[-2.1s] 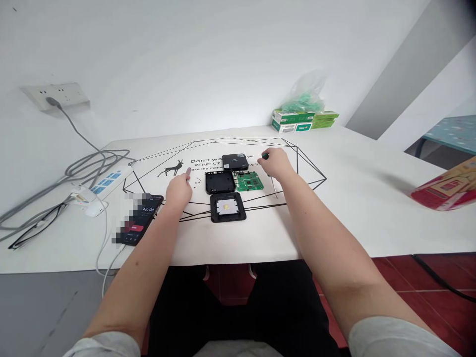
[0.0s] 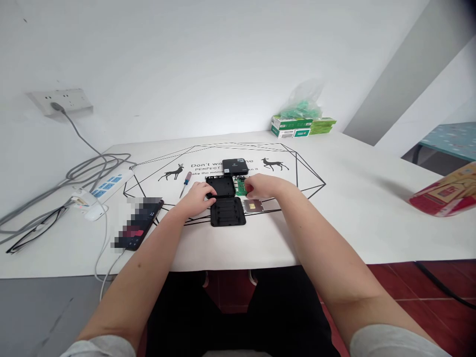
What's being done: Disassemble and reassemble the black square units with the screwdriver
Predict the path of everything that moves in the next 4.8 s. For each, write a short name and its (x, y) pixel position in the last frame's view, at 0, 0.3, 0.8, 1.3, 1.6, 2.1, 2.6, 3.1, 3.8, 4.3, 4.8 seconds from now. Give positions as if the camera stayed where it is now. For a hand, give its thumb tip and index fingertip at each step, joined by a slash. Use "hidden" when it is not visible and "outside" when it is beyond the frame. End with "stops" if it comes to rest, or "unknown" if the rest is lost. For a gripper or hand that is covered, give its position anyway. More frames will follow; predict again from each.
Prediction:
green circuit board: (242, 186) (242, 186) (244, 175) (219, 181) (216, 186) (217, 185) (216, 186) (216, 186) (223, 185) stops
left hand: (214, 199)/(216, 198) (214, 199)/(217, 199) (212, 193)/(209, 185) (213, 194)/(210, 182) (215, 195)/(211, 184) stops
right hand: (252, 198)/(250, 194) (253, 198)/(250, 197) (248, 173)/(250, 174) (226, 186)/(228, 186) (225, 192)/(224, 193) (224, 191)/(221, 193) (223, 191)/(221, 193) (223, 191)/(220, 194) (224, 194)/(236, 187) (229, 193)/(236, 194) (229, 193)/(237, 195)

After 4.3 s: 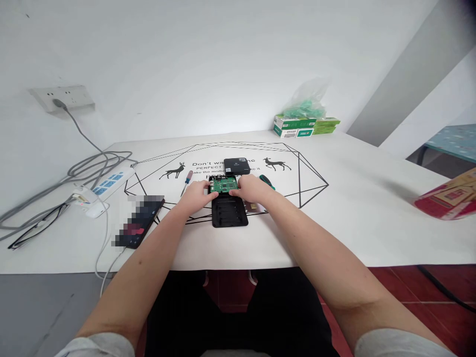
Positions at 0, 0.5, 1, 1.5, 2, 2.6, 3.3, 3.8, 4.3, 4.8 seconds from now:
silver metal plate with yellow pad: (253, 206) (253, 206) (253, 206) (253, 206) (253, 206) (254, 207) (253, 203) (228, 208) (226, 211) (229, 211)
left hand: (215, 193)/(213, 186) (215, 193)/(215, 186) (213, 192)/(215, 186) (211, 192)/(214, 184) (212, 192)/(216, 185) (211, 191)/(214, 186) (221, 226)/(221, 209) (218, 219)/(219, 209) (218, 220)/(220, 208) (192, 190)/(195, 184)
right hand: (230, 193)/(238, 193) (230, 193)/(238, 194) (234, 192)/(238, 193) (236, 192)/(239, 195) (237, 193)/(234, 186) (249, 213)/(248, 196) (259, 212)/(251, 197) (229, 220)/(232, 210) (227, 227)/(231, 215) (255, 181)/(263, 173)

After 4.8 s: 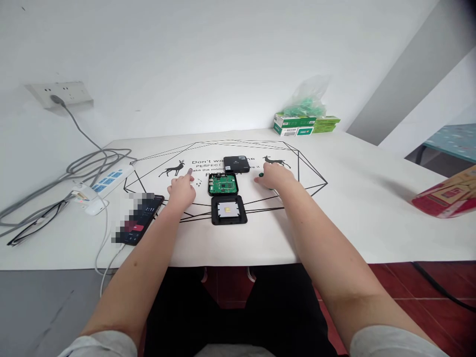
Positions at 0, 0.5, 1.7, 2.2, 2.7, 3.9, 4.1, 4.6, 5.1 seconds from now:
green and black screwdriver: (263, 177) (243, 163) (228, 173) (230, 168) (233, 166) (232, 165) (233, 165) (225, 170) (219, 176)
left hand: (191, 188)/(194, 182) (192, 188)/(196, 184) (193, 188)/(200, 189) (204, 185)/(207, 185) (205, 182)/(207, 183) (204, 183)/(209, 184) (205, 184)/(210, 186) (219, 203)/(218, 205) (216, 204)/(219, 208)
right hand: (254, 179)/(262, 172) (240, 154)/(246, 157) (221, 174)/(224, 170) (229, 162)/(235, 162) (232, 157)/(238, 159) (232, 159)/(237, 158) (232, 160)/(237, 158) (225, 171)/(225, 155) (219, 179)/(214, 164)

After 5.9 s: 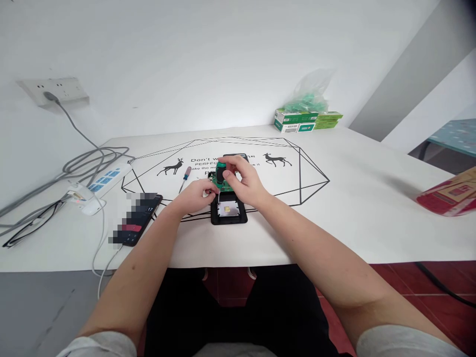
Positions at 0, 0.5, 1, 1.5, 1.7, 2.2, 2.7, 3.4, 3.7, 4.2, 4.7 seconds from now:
left hand: (213, 194)/(218, 196) (197, 187)/(201, 179) (195, 187)/(200, 180) (194, 189)/(200, 180) (193, 189)/(199, 180) (192, 190)/(198, 182) (194, 187)/(199, 185) (196, 183)/(198, 187) (204, 182)/(204, 188) (212, 184)/(208, 190) (211, 182)/(208, 190)
right hand: (224, 171)/(217, 162) (218, 174)/(226, 163) (224, 169)/(216, 158) (219, 172)/(229, 165) (217, 177)/(226, 165) (224, 170)/(215, 159) (219, 173)/(228, 164) (221, 170)/(220, 162) (218, 173)/(226, 164) (224, 175)/(217, 165) (224, 169)/(215, 160)

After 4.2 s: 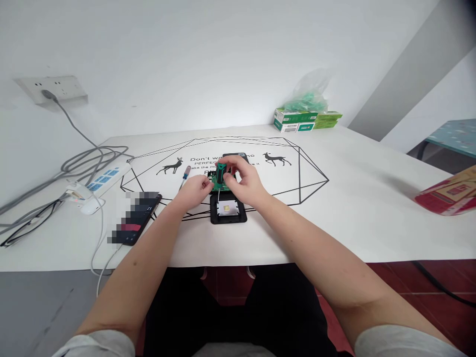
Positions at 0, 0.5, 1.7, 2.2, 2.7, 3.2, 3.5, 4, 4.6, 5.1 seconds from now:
green and black screwdriver: (220, 176) (219, 174) (234, 160) (234, 159) (235, 159) (222, 176) (216, 180) (214, 183) stops
left hand: (212, 184)/(207, 190) (211, 181)/(207, 189) (216, 187)/(216, 193) (217, 189)/(217, 195) (221, 198)/(217, 198) (220, 212)/(219, 213) (218, 215)/(220, 216) (217, 215)/(219, 215) (214, 215)/(219, 215) (208, 190)/(212, 187)
right hand: (223, 174)/(216, 164) (223, 169)/(215, 160) (231, 158)/(243, 143) (230, 159)/(240, 143) (230, 160)/(240, 143) (216, 180)/(221, 160) (213, 186)/(209, 168) (212, 187)/(206, 171) (210, 189)/(208, 171) (222, 176)/(207, 169)

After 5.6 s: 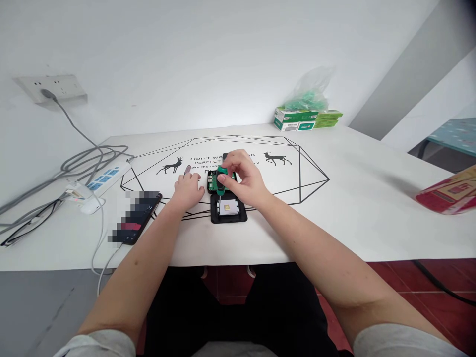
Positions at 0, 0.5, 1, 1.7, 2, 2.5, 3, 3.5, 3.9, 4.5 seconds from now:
right hand: (219, 176)/(221, 169) (222, 180)/(211, 170) (221, 178)/(210, 166) (221, 178)/(214, 169) (224, 174)/(212, 167) (215, 181)/(225, 171) (223, 173)/(212, 169) (219, 176)/(223, 170) (212, 180)/(219, 171) (211, 181)/(217, 172)

